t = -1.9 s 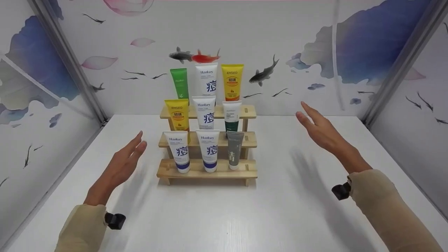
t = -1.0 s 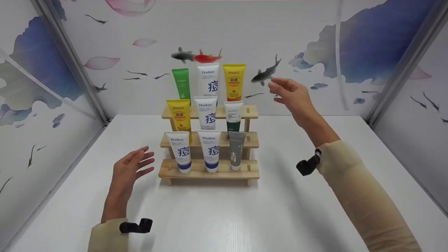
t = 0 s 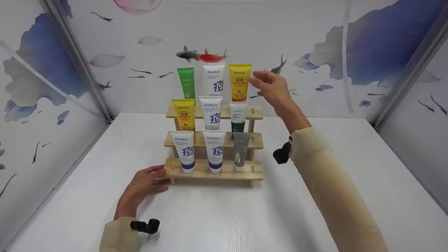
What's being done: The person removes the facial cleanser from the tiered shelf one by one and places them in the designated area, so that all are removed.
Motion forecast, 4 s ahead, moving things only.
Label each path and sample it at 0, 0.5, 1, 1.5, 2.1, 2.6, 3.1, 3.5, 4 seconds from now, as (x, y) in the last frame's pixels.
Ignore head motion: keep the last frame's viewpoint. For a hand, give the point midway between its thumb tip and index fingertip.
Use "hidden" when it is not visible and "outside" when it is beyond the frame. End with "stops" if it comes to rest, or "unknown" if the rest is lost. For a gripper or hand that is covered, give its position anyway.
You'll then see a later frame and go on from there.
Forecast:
yellow cleanser tube: (239, 83) (239, 84) (241, 85) (265, 84) (291, 98) (288, 120) (280, 134) (274, 143) (273, 146)
right hand: (255, 77) (248, 79) (247, 80) (272, 76) (299, 89) (297, 110) (289, 124) (283, 132) (283, 136)

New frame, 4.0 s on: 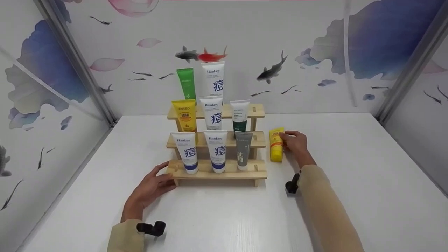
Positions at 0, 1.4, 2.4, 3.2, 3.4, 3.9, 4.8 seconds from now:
white and blue Hankey tube: (214, 82) (214, 82) (214, 82) (214, 82) (214, 82) (214, 82) (247, 74)
right hand: (286, 133) (277, 103) (240, 71) (225, 73) (223, 74) (221, 77) (254, 65)

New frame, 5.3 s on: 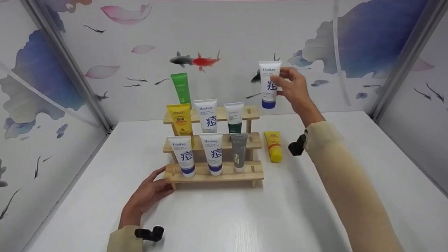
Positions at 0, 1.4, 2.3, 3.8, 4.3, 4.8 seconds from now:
white and blue Hankey tube: (270, 84) (294, 126) (293, 143) stops
right hand: (276, 75) (301, 114) (300, 131) stops

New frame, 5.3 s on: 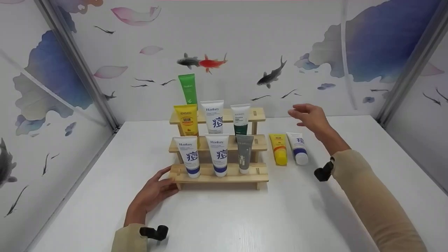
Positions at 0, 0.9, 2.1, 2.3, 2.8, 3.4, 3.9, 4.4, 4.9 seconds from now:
bright green tube: (188, 90) (188, 90) (188, 90) (189, 90) (189, 90) (191, 88) (202, 79) (220, 75) (251, 75)
right hand: (294, 110) (253, 81) (199, 78) (197, 79) (195, 81) (196, 79) (207, 69) (227, 65) (258, 64)

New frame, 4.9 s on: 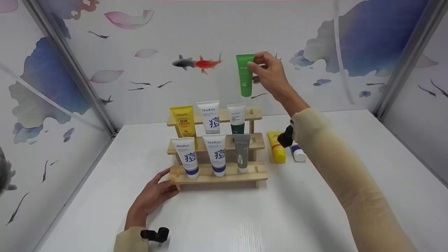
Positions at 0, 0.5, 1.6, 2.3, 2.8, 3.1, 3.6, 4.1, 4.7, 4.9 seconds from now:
bright green tube: (246, 74) (272, 80) (304, 110) (314, 127) (315, 139) (314, 142) (311, 146) (311, 147) (310, 144) (309, 141)
right hand: (252, 63) (278, 69) (311, 98) (319, 113) (320, 125) (319, 129) (317, 135) (315, 142) (315, 141) (315, 138)

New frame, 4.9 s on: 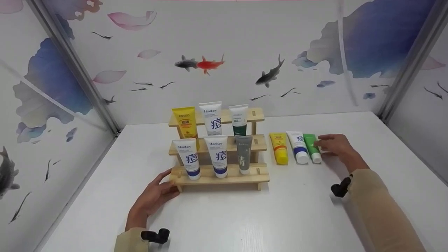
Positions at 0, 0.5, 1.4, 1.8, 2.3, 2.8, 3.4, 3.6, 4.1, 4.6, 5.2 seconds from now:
white and dark green tube: (239, 120) (239, 120) (239, 120) (239, 120) (239, 121) (240, 120) (261, 118) (270, 119) (295, 121) (313, 124) (327, 132)
right hand: (318, 140) (302, 116) (268, 113) (257, 114) (249, 116) (246, 116) (266, 110) (275, 110) (299, 112) (318, 115) (333, 122)

